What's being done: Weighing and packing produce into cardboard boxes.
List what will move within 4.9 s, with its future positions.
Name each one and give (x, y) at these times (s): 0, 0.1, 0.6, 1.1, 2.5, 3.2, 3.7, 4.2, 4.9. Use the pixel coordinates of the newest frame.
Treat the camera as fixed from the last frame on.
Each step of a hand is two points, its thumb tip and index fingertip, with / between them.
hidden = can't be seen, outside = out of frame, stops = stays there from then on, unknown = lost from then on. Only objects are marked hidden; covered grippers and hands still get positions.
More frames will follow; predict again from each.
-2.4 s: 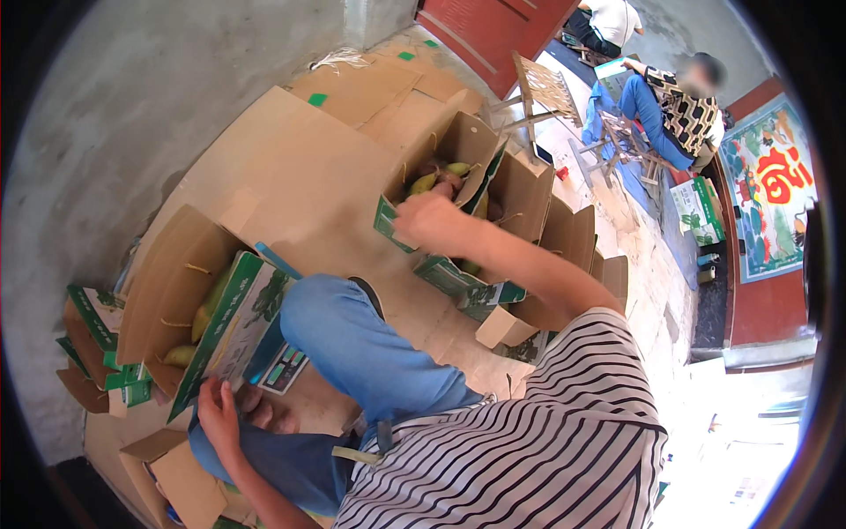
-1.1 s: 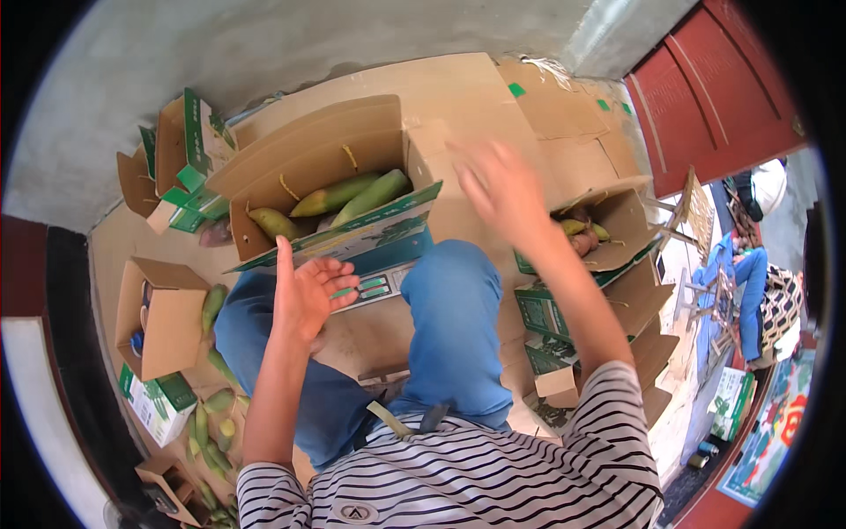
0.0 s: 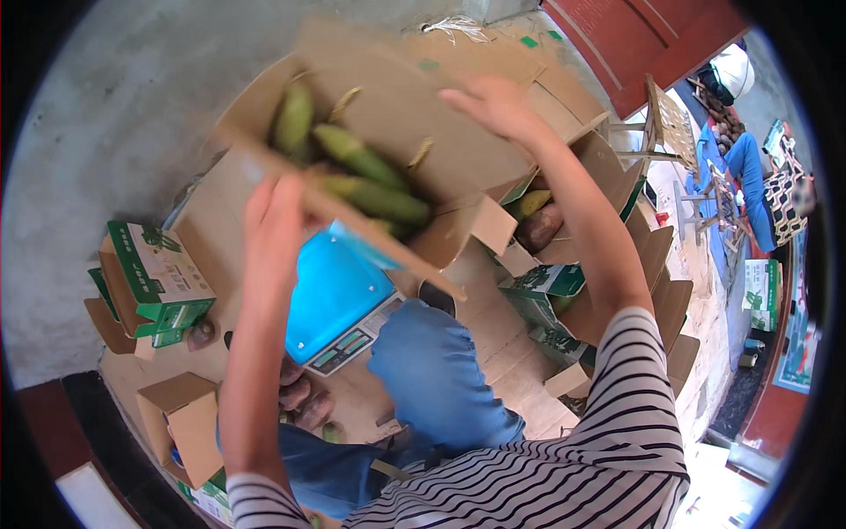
green printed cardboard box of radishes: (370, 165) (434, 136) (517, 140) (452, 171) stops
green printed cardboard box: (156, 278) (156, 278) (156, 278) (156, 278) (298, 240) (297, 260) (282, 275) (285, 278) (285, 269)
green radish: hidden hidden hidden hidden hidden hidden (254, 414) (254, 414) (212, 428)
left hand: (297, 182)/(314, 193) (363, 105)/(365, 124) (268, 287)/(275, 290) (177, 360)/(172, 362) (200, 378)/(202, 365) (220, 370)/(214, 364) (276, 445)/(273, 443) (287, 398)/(272, 407) (231, 480)/(202, 462)
right hand: (440, 98)/(461, 100) (509, 107)/(526, 115) (564, 153)/(567, 167) (405, 374)/(417, 367) (332, 320)/(288, 295) (336, 318)/(315, 319) (318, 329)/(310, 320) (304, 336)/(298, 327) (305, 339)/(299, 330)

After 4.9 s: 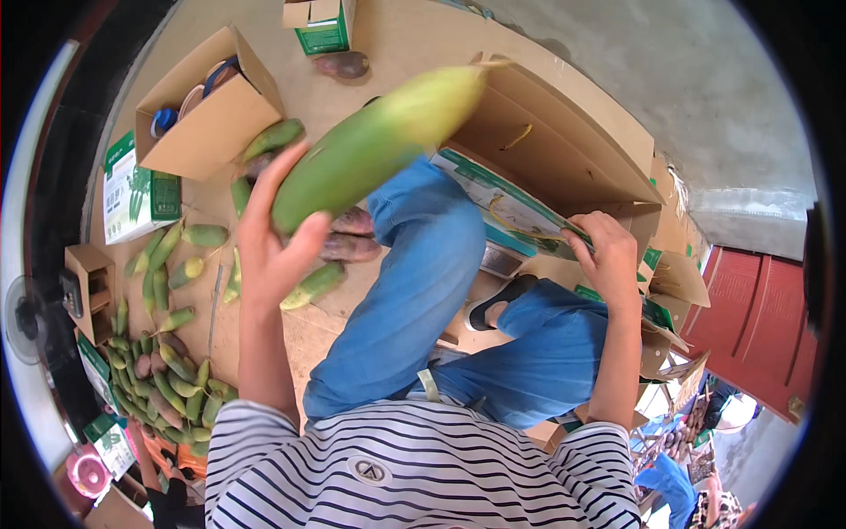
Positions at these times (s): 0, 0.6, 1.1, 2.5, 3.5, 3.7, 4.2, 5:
green printed cardboard box: (545, 165) (542, 173) (529, 155) (543, 165) (540, 171) (532, 167) (525, 169) (529, 161)
green radish: (377, 145) (475, 173) stops
purple radish: hidden hidden hidden (245, 184) (514, 189) stops
left hand: (327, 213)/(305, 149) (381, 90)/(377, 78) (404, 204)/(398, 194) (284, 222)/(238, 173) (489, 150)/(488, 121) (280, 163)/(281, 148) (313, 312)/(301, 289) (330, 312)/(309, 297)
right hand: (571, 234)/(579, 226) (573, 235)/(578, 226) (577, 238)/(583, 227) (565, 251)/(564, 233) (565, 253)/(566, 235) (566, 249)/(567, 233) (575, 240)/(575, 228) (574, 241)/(576, 228)

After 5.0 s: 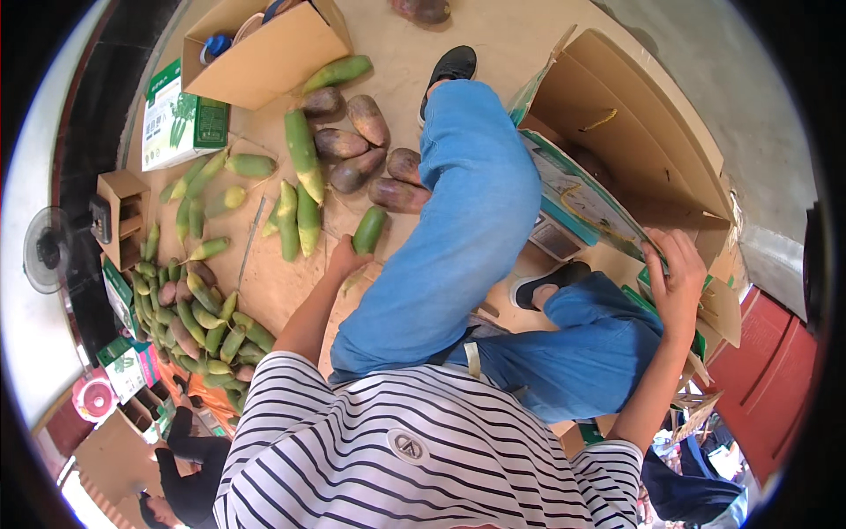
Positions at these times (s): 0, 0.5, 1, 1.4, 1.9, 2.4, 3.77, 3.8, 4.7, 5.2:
green printed cardboard box: (621, 152) (633, 168) (635, 173) (631, 164) (622, 156) (619, 152) (631, 172) (629, 170) (622, 161) (612, 152)
green radish: (366, 238) (287, 98) (584, 154) (556, 148) stops
long green radish: (304, 153) (304, 153) (304, 153) (304, 153) (308, 154) (301, 150) (628, 150) (626, 154) (608, 173) (608, 173)
left hand: (373, 259)/(354, 240) (411, 117)/(338, 33) (616, 130)/(634, 95) (328, 148)/(322, 142) (328, 198)/(319, 201) (326, 166)/(313, 176) (633, 151)/(620, 113) (633, 153)/(628, 115) (375, 232)/(364, 218) (382, 194)/(384, 184)
right hand: (649, 248)/(654, 235) (633, 246)/(641, 239) (631, 244)/(636, 236) (638, 251)/(642, 241) (645, 254)/(652, 235) (646, 254)/(651, 233) (617, 233)/(628, 225) (617, 232)/(628, 225) (639, 239)/(650, 225) (640, 244)/(650, 227)

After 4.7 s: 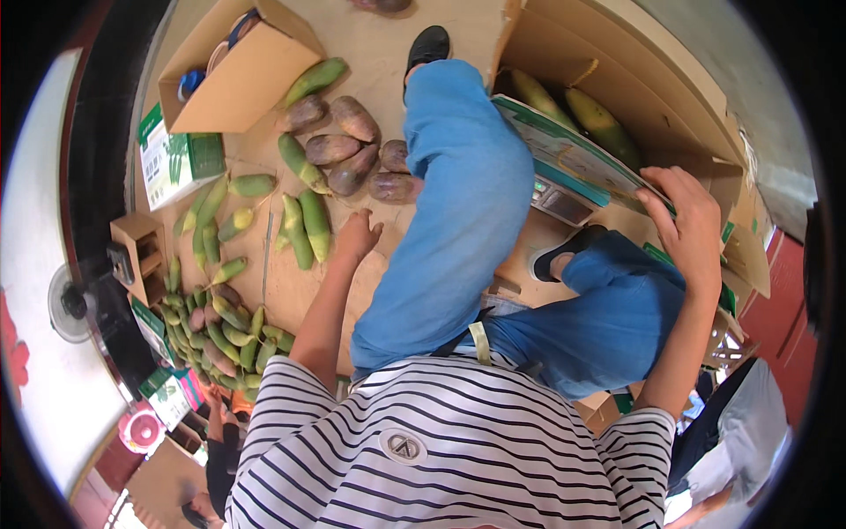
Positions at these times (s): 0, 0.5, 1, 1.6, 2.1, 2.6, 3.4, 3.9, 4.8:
green printed cardboard box: (608, 112) (596, 105) (606, 107) (613, 109) (638, 124) (628, 117) (633, 129) stops
purple radish: (395, 188) (395, 188) (401, 203) (333, 157) (626, 72) (561, 111) stops
left hand: (382, 227)/(370, 215) (383, 189)/(383, 178) (400, 224)/(384, 202) (330, 171)/(299, 158) (632, 83)/outside (601, 65)/(599, 28) outside outside outside
right hand: (642, 195)/(653, 178) (644, 201)/(653, 180) (642, 203)/(652, 181) (636, 204)/(649, 186) (638, 204)/(649, 187) (632, 207)/(644, 190) (672, 202)/(684, 170) (587, 520)/(602, 517) (652, 467)/(656, 499)

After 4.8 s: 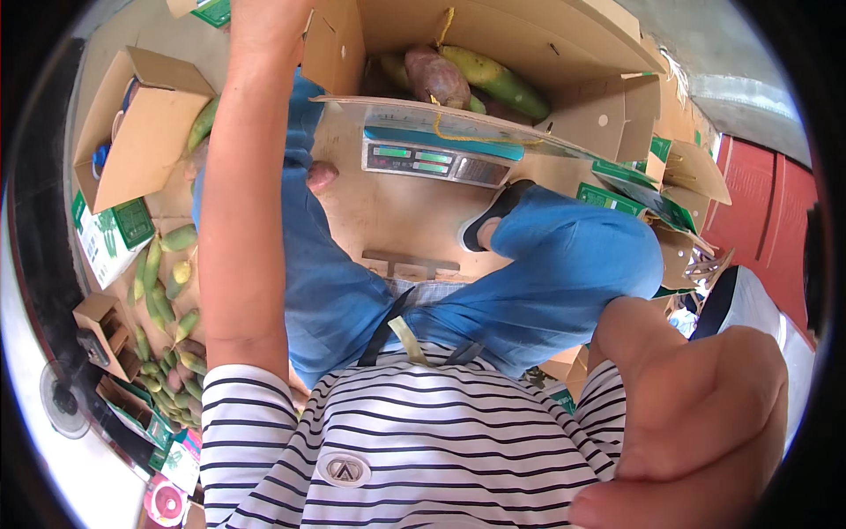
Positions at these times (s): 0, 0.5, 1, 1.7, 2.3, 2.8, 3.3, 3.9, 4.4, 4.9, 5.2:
green printed cardboard box: (478, 73) (478, 73) (478, 73) (478, 73) (471, 68) (450, 46) (463, 46) (485, 52) (503, 55) (486, 50) (471, 39)
purple radish: (319, 176) (319, 176) (319, 176) (319, 176) (319, 176) hidden hidden (131, 146) (382, 50) stops
left hand: outside outside outside outside outside (277, 170)/(269, 157) (322, 166)/(302, 158) (205, 122)/(112, 112) (422, 56)/outside (435, 30)/outside (491, 70)/(503, 38)
right hand: (522, 506)/(565, 528) (587, 484)/(611, 506) (612, 513)/(619, 508) (538, 477)/(561, 462) (508, 135)/(518, 108) (527, 141)/(528, 122) (533, 150)/(529, 121) (519, 156)/(526, 138) (518, 153)/(519, 134) (522, 148)/(528, 129) (535, 136)/(544, 117)

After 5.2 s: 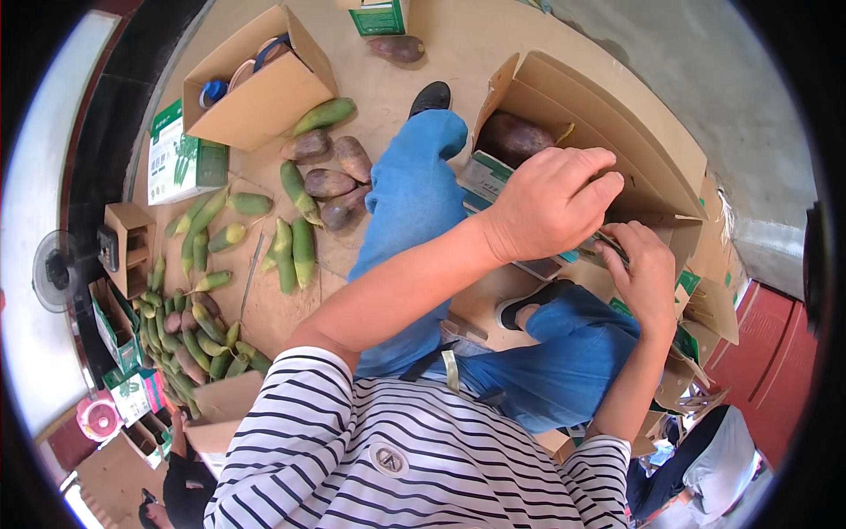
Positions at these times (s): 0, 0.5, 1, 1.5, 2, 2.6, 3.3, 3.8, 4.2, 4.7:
green printed cardboard box: (588, 161) (589, 164) (592, 164) (593, 166) (595, 166) (602, 173) (596, 164) (601, 169) (600, 168) (589, 159)
left hand: (598, 194)/(617, 178) (597, 184)/(613, 167) (598, 180)/(617, 163) (596, 177)/(611, 161) (594, 179)/(610, 163) (575, 193)/(597, 161) (581, 217)/(595, 164) (596, 222)/(603, 173) (601, 226)/(606, 178) (617, 228)/(617, 185)
right hand: (604, 247)/(614, 235) (604, 244)/(610, 236) (604, 243)/(611, 237) (602, 245)/(609, 237) (601, 242)/(608, 234) (594, 237)/(603, 231) (595, 238)/(603, 231) (591, 241)/(598, 226) (611, 266)/(624, 245) (611, 254)/(617, 239)

